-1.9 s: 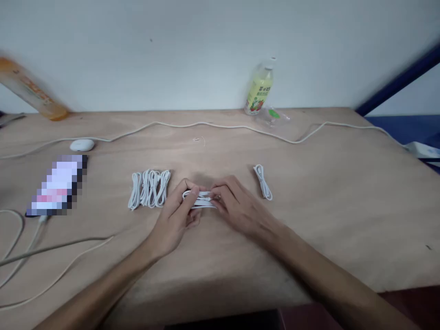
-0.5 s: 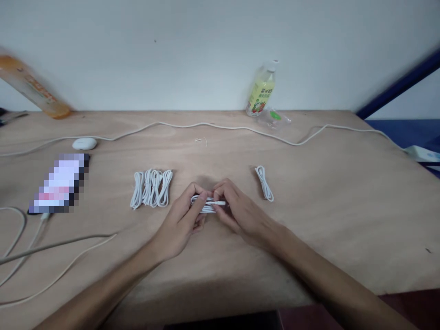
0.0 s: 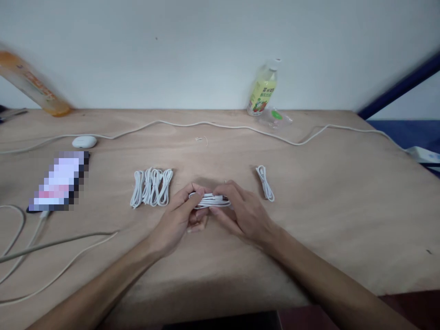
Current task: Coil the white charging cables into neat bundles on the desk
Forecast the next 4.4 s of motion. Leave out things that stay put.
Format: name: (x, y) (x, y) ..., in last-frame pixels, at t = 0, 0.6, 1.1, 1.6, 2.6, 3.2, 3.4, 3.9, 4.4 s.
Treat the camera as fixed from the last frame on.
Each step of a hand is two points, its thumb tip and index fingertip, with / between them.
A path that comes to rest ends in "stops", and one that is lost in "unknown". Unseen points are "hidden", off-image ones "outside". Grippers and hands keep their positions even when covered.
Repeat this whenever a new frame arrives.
white charging cable: (210, 200) (224, 209) (224, 206) (224, 214) (220, 215) (220, 216) (221, 208) (219, 207) hidden
left hand: (214, 188)/(204, 201) (220, 202)/(229, 219) (226, 210)/(238, 206) (220, 206)/(219, 231) (220, 207)/(217, 231) (220, 208)/(219, 228) (222, 213)/(221, 212) (221, 212)/(221, 215) (217, 208)/(221, 204)
right hand: (212, 206)/(208, 197) (220, 197)/(222, 213) (222, 192)/(228, 209) (221, 196)/(230, 218) (218, 199)/(224, 218) (221, 198)/(224, 214) (224, 192)/(226, 214) (219, 194)/(224, 213) (219, 188)/(239, 211)

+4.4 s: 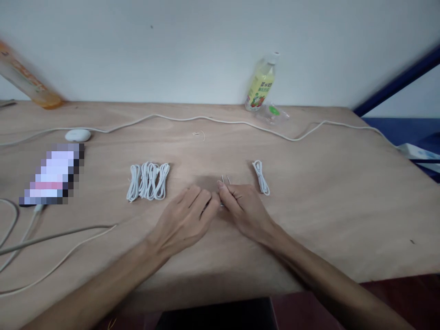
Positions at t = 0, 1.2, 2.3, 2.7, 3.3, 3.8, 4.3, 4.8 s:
white charging cable: hidden (218, 193) (196, 178) (199, 179) (203, 183) stops
white twist tie: (225, 179) hidden (205, 186) (204, 186) (198, 181) (199, 194) hidden hidden
left hand: (212, 201)/(217, 198) (216, 196)/(222, 205) (196, 173)/(193, 198) (198, 175)/(197, 201) (202, 182)/(203, 202) (205, 180)/(205, 207) (203, 178)/(184, 208) (205, 172)/(186, 207)
right hand: (215, 182)/(234, 205) (217, 177)/(226, 196) (219, 191)/(215, 197) (214, 190)/(211, 196) (208, 188)/(205, 192) (209, 191)/(213, 192) (205, 191)/(205, 195) (203, 192)/(207, 194)

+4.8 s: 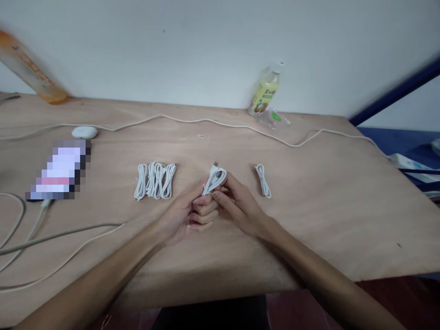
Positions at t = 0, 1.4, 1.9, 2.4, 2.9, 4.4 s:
white charging cable: (211, 185) (212, 186) (215, 187) (217, 185) (211, 187) (220, 191)
left hand: (215, 174)/(195, 206) (216, 174)/(202, 204) (220, 181)/(213, 206) (203, 184)/(221, 176) (213, 189)/(218, 186) (221, 193)/(220, 195)
right hand: (211, 193)/(214, 195) (214, 187)/(215, 193) (225, 187)/(216, 192) (228, 182)/(220, 187) (220, 189)/(216, 196) (224, 188)/(220, 193)

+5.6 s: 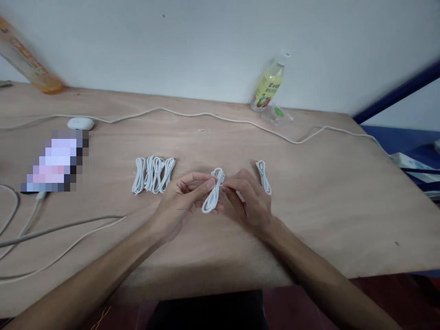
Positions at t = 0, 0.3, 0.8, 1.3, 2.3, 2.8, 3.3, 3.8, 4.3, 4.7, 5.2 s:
white charging cable: (214, 190) (218, 187) (215, 182) (218, 189) (213, 180) (215, 179) (216, 185) (222, 192) (221, 189) stops
left hand: (223, 181)/(220, 185) (225, 192)/(223, 179) (219, 189)/(217, 189) (225, 191)/(220, 195) (217, 182)/(216, 179) (216, 182)/(218, 181) (222, 185)/(219, 187) (224, 189)/(223, 196) (222, 186)/(222, 195) (222, 188)/(223, 192) (221, 179)/(223, 189)
right hand: (224, 188)/(215, 192) (227, 183)/(221, 188) (226, 184)/(218, 190) (228, 187)/(219, 194) (222, 175)/(223, 190) (218, 181)/(217, 187) (227, 184)/(218, 185) (225, 190)/(218, 189) (224, 185)/(220, 187) (223, 189)/(214, 190) (224, 185)/(215, 188)

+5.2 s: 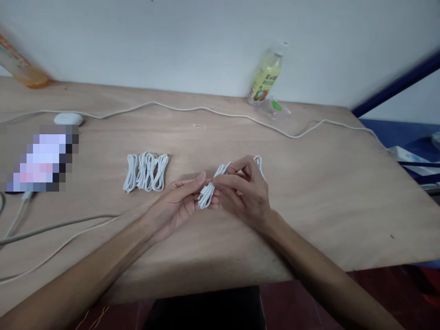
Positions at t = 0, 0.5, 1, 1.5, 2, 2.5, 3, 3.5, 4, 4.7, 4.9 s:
white charging cable: (213, 185) (211, 177) (205, 184) (209, 189) (217, 181) (275, 168) (266, 171) stops
white charging cable: (160, 171) (160, 171) (160, 171) (160, 171) (160, 171) (160, 171) (159, 167) (176, 170) (210, 169) (205, 167) (207, 167)
left hand: (213, 175)/(217, 185) (214, 182)/(217, 179) (215, 185)/(214, 183) (221, 186)/(211, 186) (220, 192)/(216, 172) (213, 184)/(210, 174) (169, 165)/(166, 167) (176, 172)/(173, 177) (222, 180)/(213, 160) (211, 167)/(209, 159) (214, 170)/(207, 158)
right hand: (218, 181)/(209, 185) (223, 170)/(213, 165) (215, 179)/(217, 189) (208, 189)/(208, 200) (213, 186)/(213, 188) (272, 167)/(271, 172) (266, 161)/(263, 165) (204, 167)/(207, 178) (213, 160)/(215, 169) (210, 165)/(210, 170) (212, 165)/(209, 172)

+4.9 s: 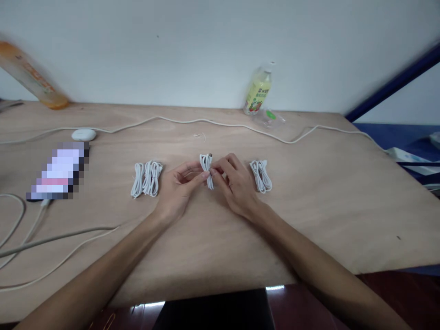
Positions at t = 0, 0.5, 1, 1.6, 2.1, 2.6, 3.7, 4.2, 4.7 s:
left hand: (214, 174)/(208, 164) (212, 176)/(214, 170) (214, 176)/(210, 168) (214, 170)/(206, 165) (215, 173)/(207, 165) (216, 174)/(207, 166) (216, 171)/(207, 166) (214, 172)/(205, 165) (211, 174)/(194, 167)
right hand: (212, 170)/(210, 177) (211, 169)/(220, 181) (212, 171)/(218, 181) (211, 169)/(212, 176) (207, 168)/(217, 178) (209, 173)/(216, 182) (207, 170)/(216, 180) (207, 175)/(214, 182) (207, 173)/(210, 182)

